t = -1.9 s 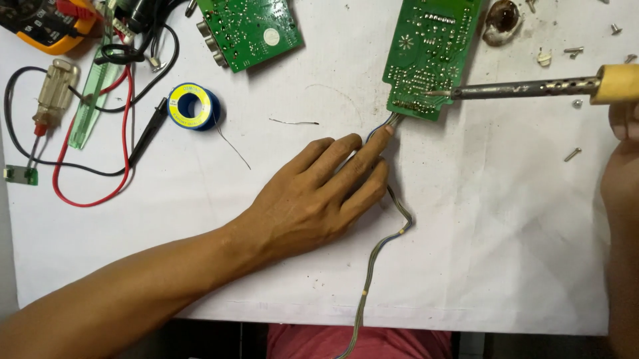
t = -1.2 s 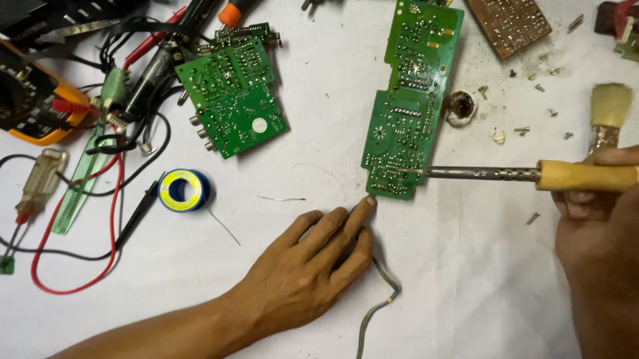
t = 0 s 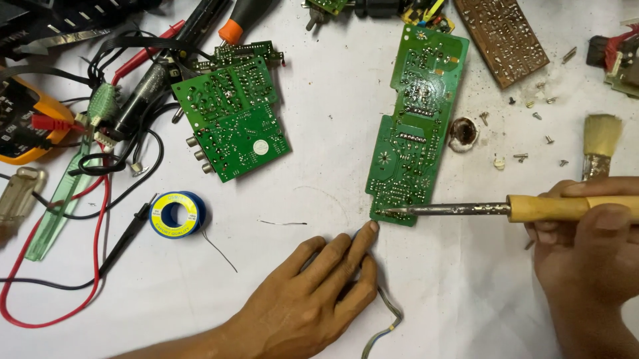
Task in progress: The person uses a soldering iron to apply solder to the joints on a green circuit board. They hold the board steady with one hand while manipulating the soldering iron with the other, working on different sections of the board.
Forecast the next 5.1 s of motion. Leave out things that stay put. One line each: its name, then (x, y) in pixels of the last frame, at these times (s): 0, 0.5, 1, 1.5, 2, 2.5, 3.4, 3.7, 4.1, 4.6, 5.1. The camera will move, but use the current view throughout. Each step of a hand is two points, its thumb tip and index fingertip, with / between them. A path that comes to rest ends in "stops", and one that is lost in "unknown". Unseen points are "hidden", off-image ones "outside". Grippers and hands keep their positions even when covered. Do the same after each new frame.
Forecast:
right hand: (611, 204)/(582, 197) (593, 198)/(566, 191) (575, 197)/(562, 192) (593, 190)/(565, 188) (589, 188)/(567, 185) (587, 189)/(563, 187) (576, 205)/(568, 197) (571, 194)/(567, 188) (569, 197)/(564, 194) (529, 194)/(573, 195) (558, 195)/(562, 208)

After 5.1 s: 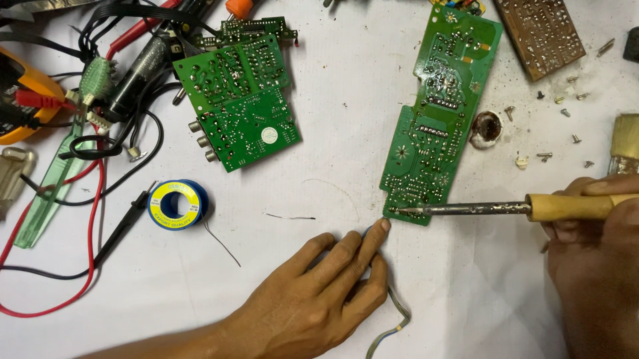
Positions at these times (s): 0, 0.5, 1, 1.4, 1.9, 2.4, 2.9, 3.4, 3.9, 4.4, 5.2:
right hand: (582, 199)/(587, 212) (615, 195)/(589, 201) (613, 193)/(599, 193) (594, 207)/(594, 199) (552, 206)/(594, 200) (585, 196)/(604, 198) (604, 192)/(600, 195) (555, 203)/(603, 209) (631, 203)/(606, 191) (597, 198)/(598, 197) (577, 221)/(603, 197)

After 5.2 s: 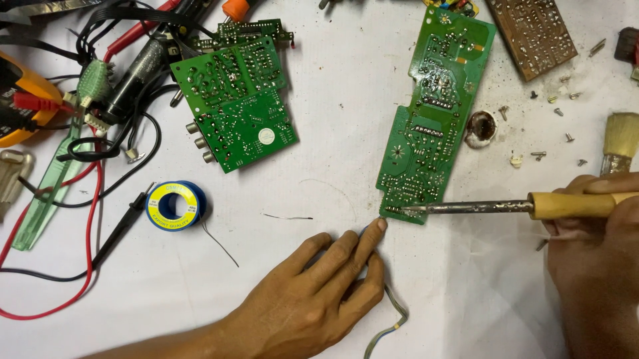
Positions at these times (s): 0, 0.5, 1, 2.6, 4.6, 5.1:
soldering iron with yellow handle: (529, 205) (526, 208) (535, 206) (529, 207) (544, 207) (536, 211)
right hand: (572, 217)/(596, 194) (585, 198)/(596, 199) (549, 197)/(598, 200) (565, 184)/(587, 204) (566, 200)/(602, 198) (619, 191)/(604, 199)

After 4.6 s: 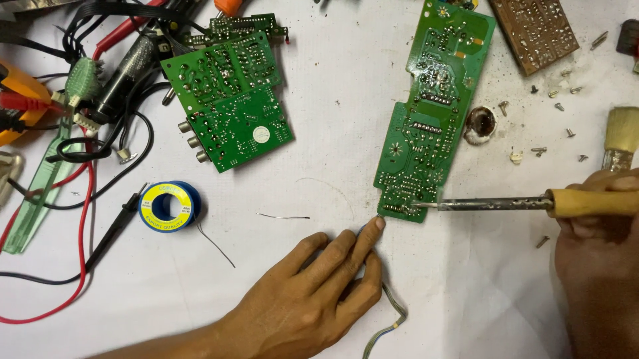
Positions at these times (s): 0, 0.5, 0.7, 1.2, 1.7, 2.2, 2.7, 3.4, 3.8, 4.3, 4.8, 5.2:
right hand: (567, 195)/(603, 193) (620, 186)/(605, 194) (619, 186)/(606, 192) (627, 191)/(605, 194) (594, 184)/(598, 196) (582, 194)/(594, 213) (592, 198)/(602, 200) (574, 196)/(598, 207) (582, 190)/(608, 191) (624, 196)/(615, 200) outside/(617, 195) (629, 194)/(612, 197)

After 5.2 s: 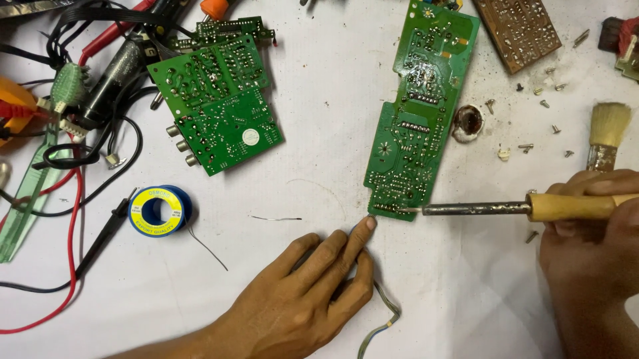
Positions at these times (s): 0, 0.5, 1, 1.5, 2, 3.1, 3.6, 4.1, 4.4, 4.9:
soldering iron with yellow handle: (528, 207) (528, 210) (527, 209) (531, 209) (532, 210) (535, 200) (549, 194) (538, 197) (536, 197) (533, 196)
right hand: (614, 188)/(598, 192) (607, 194)/(597, 198) (615, 194)/(598, 198) (611, 198)/(600, 193) (610, 198)/(604, 201) (618, 192)/(611, 186) outside/(628, 184) (633, 193)/(610, 194) (630, 194)/(610, 190) (630, 189)/(605, 186)

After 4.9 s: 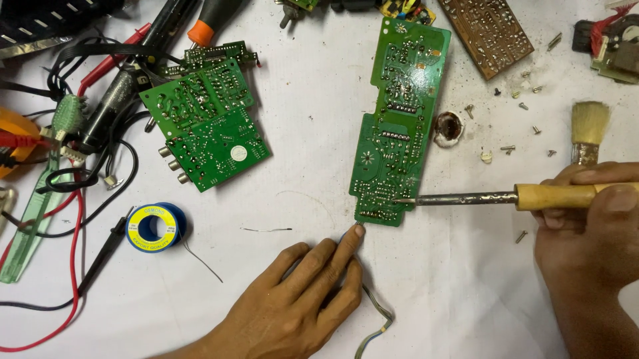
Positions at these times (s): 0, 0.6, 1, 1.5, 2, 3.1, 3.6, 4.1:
soldering iron with yellow handle: (517, 196) (546, 188) (526, 193) (521, 193) (521, 197) (545, 185) outside outside
left hand: (346, 286)/(353, 267) (344, 289)/(353, 267) (342, 288)/(352, 267) (344, 288)/(353, 265) (345, 288)/(352, 267) (344, 289)/(353, 266) (339, 301)/(352, 275) (351, 330)/(370, 309)
right hand: (608, 186)/(585, 184) (623, 179)/(610, 195) (619, 177)/(598, 177) (616, 182)/(589, 181) (610, 192)/(596, 186) outside/(621, 173) unknown

